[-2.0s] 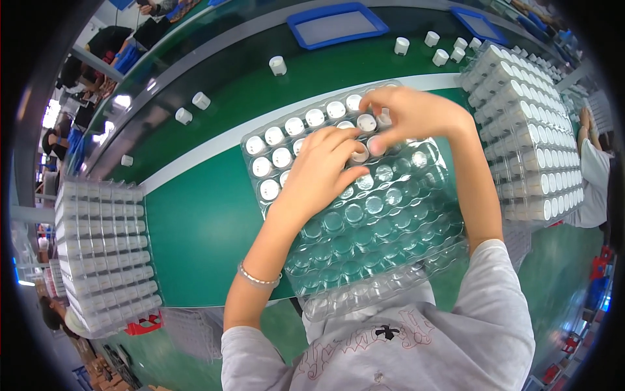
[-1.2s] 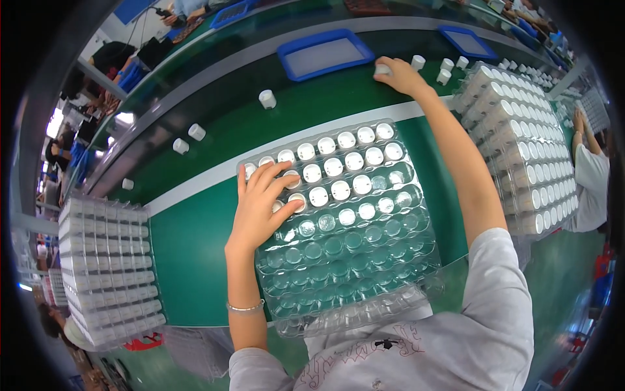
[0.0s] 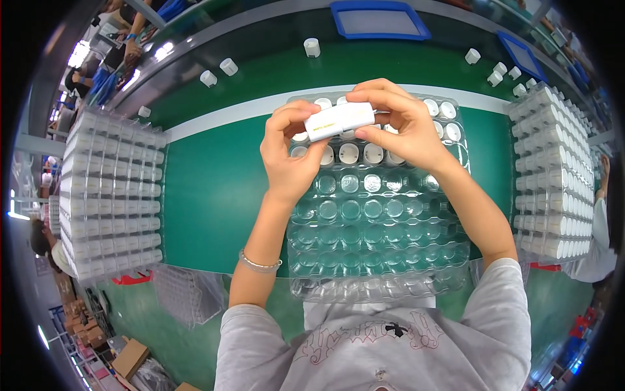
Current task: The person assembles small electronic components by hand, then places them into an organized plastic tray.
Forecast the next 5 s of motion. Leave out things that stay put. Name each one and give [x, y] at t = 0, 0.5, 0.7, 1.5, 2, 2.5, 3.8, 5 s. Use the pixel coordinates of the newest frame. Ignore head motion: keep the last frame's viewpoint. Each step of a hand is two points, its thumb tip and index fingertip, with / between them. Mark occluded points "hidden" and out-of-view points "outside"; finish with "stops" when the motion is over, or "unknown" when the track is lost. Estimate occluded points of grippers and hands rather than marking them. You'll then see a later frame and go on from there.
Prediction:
white cylindrical plug adapter: [323, 125] [329, 125] [329, 131] [328, 126] [325, 125] [313, 119] [437, 156] [437, 156]
white cylindrical plug adapter: [356, 115] [361, 115] [363, 126] [351, 107] [352, 117] [410, 98] [456, 155] [456, 155]
white cylindrical plug adapter: [473, 57] [473, 57] [473, 57] [473, 57] [473, 57] [473, 57] [459, 56] [319, 121]
left hand: [329, 131]/[307, 112] [338, 139]/[324, 104] [331, 143]/[325, 112] [337, 145]/[324, 102] [331, 141]/[301, 105] [310, 134]/[290, 112] [343, 139]/[337, 105] [327, 132]/[313, 95]
right hand: [359, 133]/[347, 100] [362, 116]/[354, 105] [359, 108]/[355, 120] [358, 125]/[362, 96] [361, 131]/[363, 105] [411, 111]/[401, 81] [449, 61]/[457, 51] [356, 129]/[352, 96]

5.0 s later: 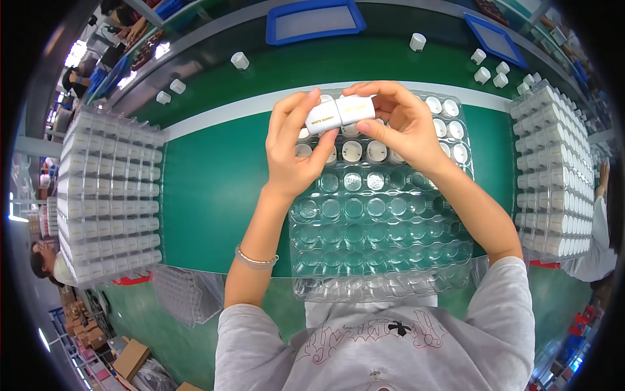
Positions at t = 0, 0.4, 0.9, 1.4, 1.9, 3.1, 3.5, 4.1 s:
white cylindrical plug adapter: [323, 117] [323, 110] [336, 126] [335, 128] [334, 125] [302, 185] stops
white cylindrical plug adapter: [355, 109] [357, 108] [367, 119] [367, 123] [355, 104] [329, 181] stops
white cylindrical plug adapter: hidden hidden hidden hidden hidden [476, 71] [467, 60] [393, 70]
left hand: [330, 129]/[318, 91] [328, 123]/[326, 89] [336, 136]/[336, 110] [327, 134]/[336, 112] [339, 139]/[330, 96] [305, 181]/[301, 157] [318, 167]/[315, 153] [354, 148]/[347, 123]
right hand: [360, 126]/[357, 93] [360, 122]/[358, 94] [370, 92]/[365, 119] [372, 92]/[362, 123] [364, 119]/[369, 95] [373, 92]/[374, 65] [456, 64]/[462, 51] [390, 84]/[388, 66]

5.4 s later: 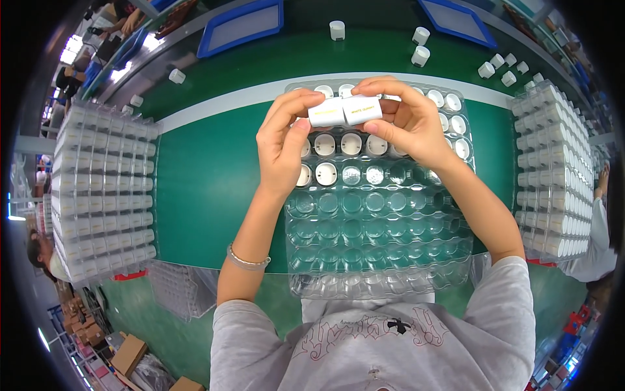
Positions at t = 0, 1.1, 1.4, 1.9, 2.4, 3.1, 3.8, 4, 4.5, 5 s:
white cylindrical plug adapter: [325, 112] [342, 118] [339, 121] [330, 117] [324, 135] [354, 171] stops
white cylindrical plug adapter: [362, 109] [373, 110] [371, 116] [357, 107] [373, 119] [378, 166] [378, 173] stops
white cylindrical plug adapter: [486, 70] [486, 70] [486, 70] [486, 70] [486, 70] [486, 70] [486, 70] [431, 54] [378, 38] [326, 120]
white cylindrical plug adapter: [509, 79] [509, 79] [509, 79] [509, 79] [509, 79] [509, 79] [457, 65] [451, 62] [386, 63] [373, 104]
left hand: [315, 120]/[318, 101] [324, 115]/[332, 102] [317, 111]/[331, 105] [335, 135]/[311, 81] [329, 147]/[323, 109] [348, 182]/[354, 154] [341, 182]/[341, 162] [344, 180]/[343, 162] [354, 153]/[327, 89] [339, 133]/[326, 102]
right hand: [367, 127]/[360, 92] [383, 91]/[368, 96] [379, 85]/[368, 114] [363, 129]/[367, 96] [374, 133]/[370, 102] [375, 193]/[368, 162] [454, 65]/[461, 57] [434, 66]/[440, 33] [365, 53]/[363, 36] [374, 116]/[366, 77]

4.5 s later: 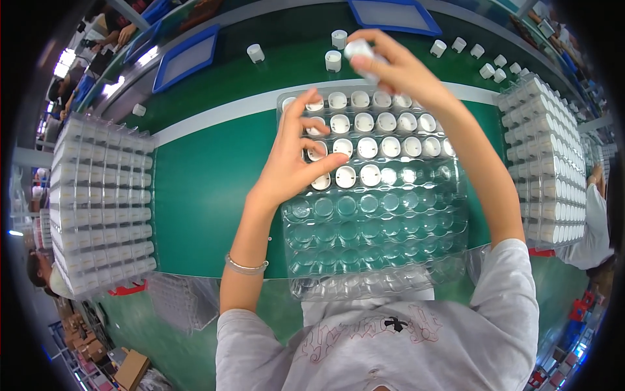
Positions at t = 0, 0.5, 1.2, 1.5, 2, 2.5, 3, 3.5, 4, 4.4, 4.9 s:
white cylindrical plug adapter: [358, 52] [320, 124] [331, 123] [324, 119] [325, 119] [331, 122] [329, 119] [329, 117] [332, 125] [334, 134] [323, 125]
white cylindrical plug adapter: [372, 68] [357, 111] [364, 103] [357, 111] [357, 110] [363, 113] [363, 114] [366, 118] [365, 120] [366, 125] [361, 102]
left hand: [346, 157]/[318, 97] [331, 138]/[317, 110] [335, 140]/[329, 104] [328, 134]/[313, 100] [328, 136]/[314, 108] [330, 137]/[319, 110] [327, 135]/[318, 107] [326, 134]/[317, 107] [330, 137]/[318, 109] [320, 133]/[320, 121] [323, 136]/[322, 106]
right hand: [352, 60]/[349, 43] [363, 120]/[354, 83] [373, 116]/[368, 88] [365, 127]/[358, 99] [363, 124]/[357, 97] [369, 125]/[360, 101] [368, 128]/[360, 107] [372, 130]/[358, 105] [368, 101]/[358, 102] [368, 93]/[360, 114] [379, 85]/[367, 91]

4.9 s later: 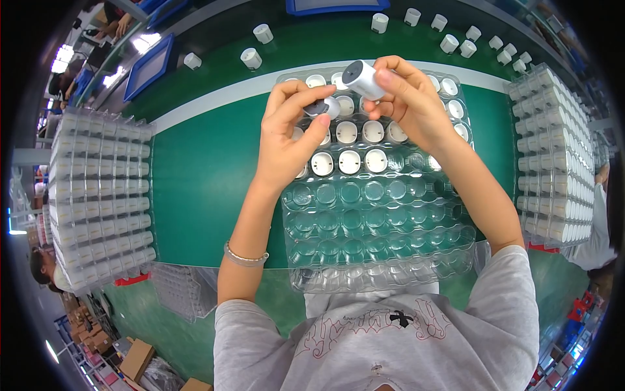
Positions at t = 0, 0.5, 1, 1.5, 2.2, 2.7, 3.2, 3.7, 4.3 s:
white cylindrical plug adapter: [323, 108] [323, 104] [336, 115] [336, 114] [401, 159] stops
white cylindrical plug adapter: [364, 80] [360, 91] [359, 91] [389, 100] [436, 150] [434, 149] [426, 155] [426, 156] [424, 160]
left hand: [324, 120]/[324, 88] [328, 124]/[296, 69] [337, 134]/[308, 76] [339, 130]/[320, 85] [374, 152]/[379, 128] [366, 139]/[370, 120] [366, 138]/[370, 121] [363, 137]/[369, 124] [361, 137]/[368, 125]
right hand: [384, 66]/[371, 73] [379, 75]/[350, 69] [374, 71]/[349, 73] [408, 82]/[382, 83] [442, 149]/[432, 137] [435, 159]/[428, 132] [428, 158]/[418, 144] [423, 157]/[418, 144] [418, 143]/[421, 124]

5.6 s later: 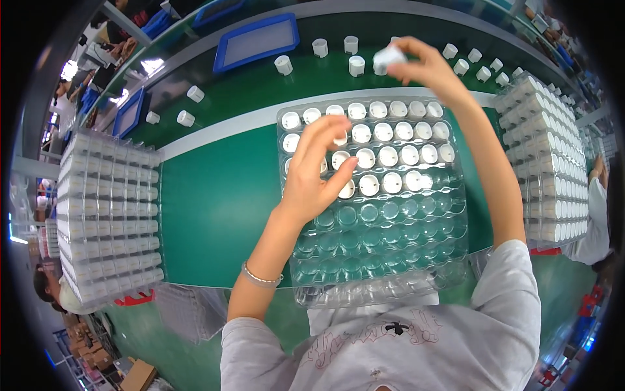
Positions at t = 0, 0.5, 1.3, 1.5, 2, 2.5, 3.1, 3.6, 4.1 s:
white cylindrical plug adapter: [385, 60] [348, 135] [347, 139] [348, 140] [355, 156] [343, 150] [367, 155] [432, 177] [435, 178]
white cylindrical plug adapter: [397, 56] [381, 126] [379, 131] [379, 136] [385, 148] [361, 133] [445, 173] [452, 176] [452, 176]
white cylindrical plug adapter: [461, 67] [461, 67] [461, 67] [461, 67] [461, 67] [461, 67] [461, 67] [461, 67] [414, 59]
left hand: [355, 158]/[353, 130] [346, 155]/[338, 127] [346, 157]/[335, 128] [346, 156]/[336, 125] [348, 165]/[348, 139] [348, 167]/[318, 105] [366, 166]/[374, 135] [436, 193]/[437, 179] [373, 177]/[375, 149]
right hand: [390, 69]/[388, 51] [387, 144]/[382, 108] [384, 149]/[403, 136] [386, 142]/[386, 120] [392, 118]/[387, 142] [373, 147]/[362, 118] [450, 188]/[440, 166] [457, 136]/[446, 85] [406, 65]/[409, 50]

